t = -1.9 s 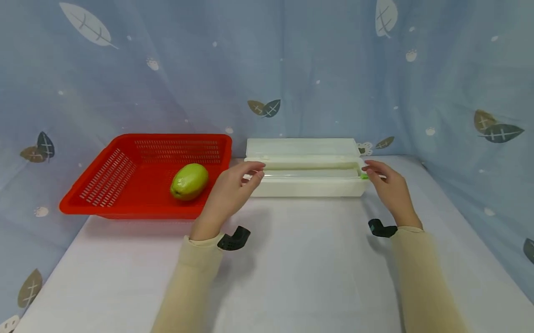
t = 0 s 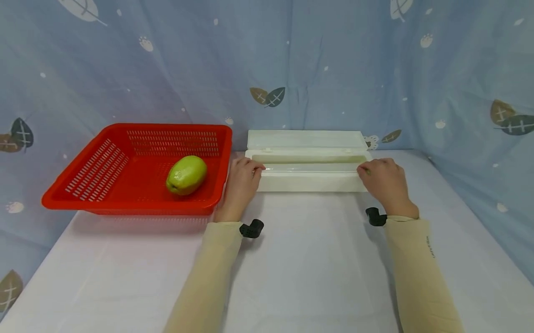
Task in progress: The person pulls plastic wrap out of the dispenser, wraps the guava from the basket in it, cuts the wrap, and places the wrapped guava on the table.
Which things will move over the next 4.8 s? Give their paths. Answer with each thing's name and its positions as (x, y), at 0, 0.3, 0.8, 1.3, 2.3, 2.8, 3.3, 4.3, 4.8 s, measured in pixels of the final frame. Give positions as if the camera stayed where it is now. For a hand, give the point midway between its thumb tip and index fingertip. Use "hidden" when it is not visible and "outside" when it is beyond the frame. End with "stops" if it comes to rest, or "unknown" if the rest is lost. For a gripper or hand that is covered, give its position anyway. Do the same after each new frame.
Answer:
clear plastic wrap sheet: (311, 169) (310, 168) (310, 168) (313, 166) (318, 166) (318, 181) (319, 183) (312, 182) (313, 183)
left hand: (260, 169) (259, 167) (257, 164) (258, 158) (260, 162) (263, 191) (265, 196) (254, 194) (258, 195)
right hand: (361, 172) (362, 174) (361, 169) (367, 161) (377, 163) (372, 191) (371, 192) (365, 196) (366, 196)

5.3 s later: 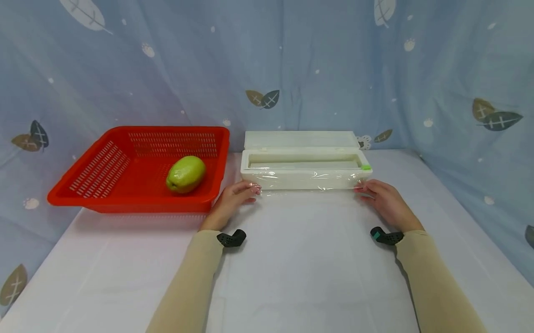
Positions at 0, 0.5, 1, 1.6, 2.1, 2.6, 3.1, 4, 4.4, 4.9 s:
clear plastic wrap sheet: (308, 179) (308, 176) (309, 173) (309, 170) (311, 167) (310, 166) stops
left hand: (255, 190) (253, 187) (252, 178) (252, 173) (250, 167) (250, 165) (251, 169) (246, 167) stops
right hand: (365, 188) (372, 186) (374, 179) (375, 174) (379, 169) (381, 167) stops

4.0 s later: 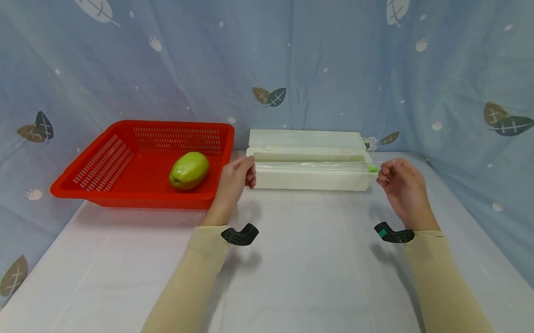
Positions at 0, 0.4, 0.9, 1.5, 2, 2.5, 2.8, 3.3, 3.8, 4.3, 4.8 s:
clear plastic wrap sheet: (315, 166) (316, 164) (316, 163) (316, 162) (317, 161) (317, 160) (316, 158) stops
left hand: (250, 165) (252, 163) (252, 161) (250, 160) (250, 160) (250, 157) (249, 156) (247, 155) (248, 154) stops
right hand: (390, 165) (390, 166) (390, 166) (394, 165) (395, 164) (396, 163) (398, 163) (403, 162) (406, 161) (409, 160) (412, 158)

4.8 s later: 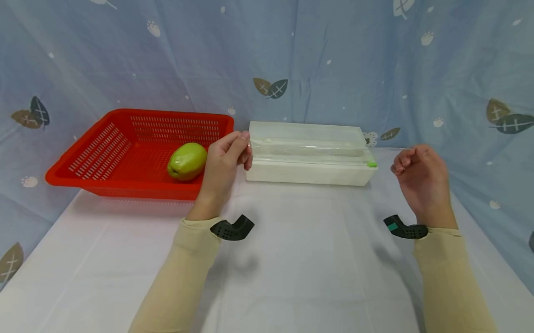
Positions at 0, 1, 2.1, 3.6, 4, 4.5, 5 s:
left hand: (246, 144) (244, 139) (244, 138) (237, 136) (235, 134) stops
right hand: (414, 154) (421, 151) (428, 146) (442, 146) (450, 146) (457, 146) (463, 146)

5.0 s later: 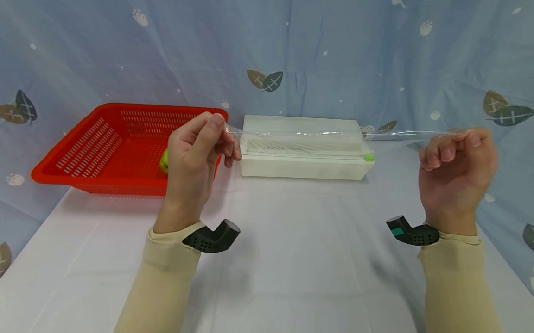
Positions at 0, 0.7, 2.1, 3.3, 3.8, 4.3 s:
clear plastic wrap sheet: (322, 141) (319, 141) (327, 142) (317, 194) (310, 218) (311, 237)
left hand: (222, 130) (217, 130) (209, 133) (214, 223) (219, 264) (225, 311)
right hand: (462, 141) (469, 142) (492, 147) (456, 225) (422, 285) unknown

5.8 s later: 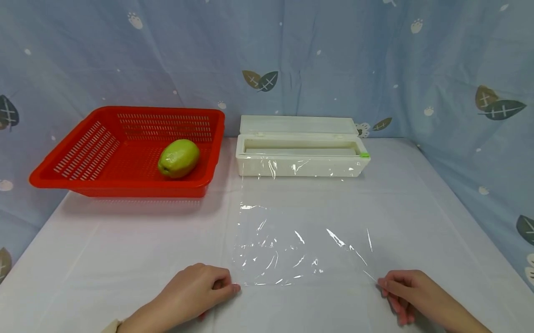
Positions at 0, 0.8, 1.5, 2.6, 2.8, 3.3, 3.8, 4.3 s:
left hand: (227, 298) (232, 277) (272, 193) (193, 140) (184, 141) (181, 146) (186, 154) (189, 158)

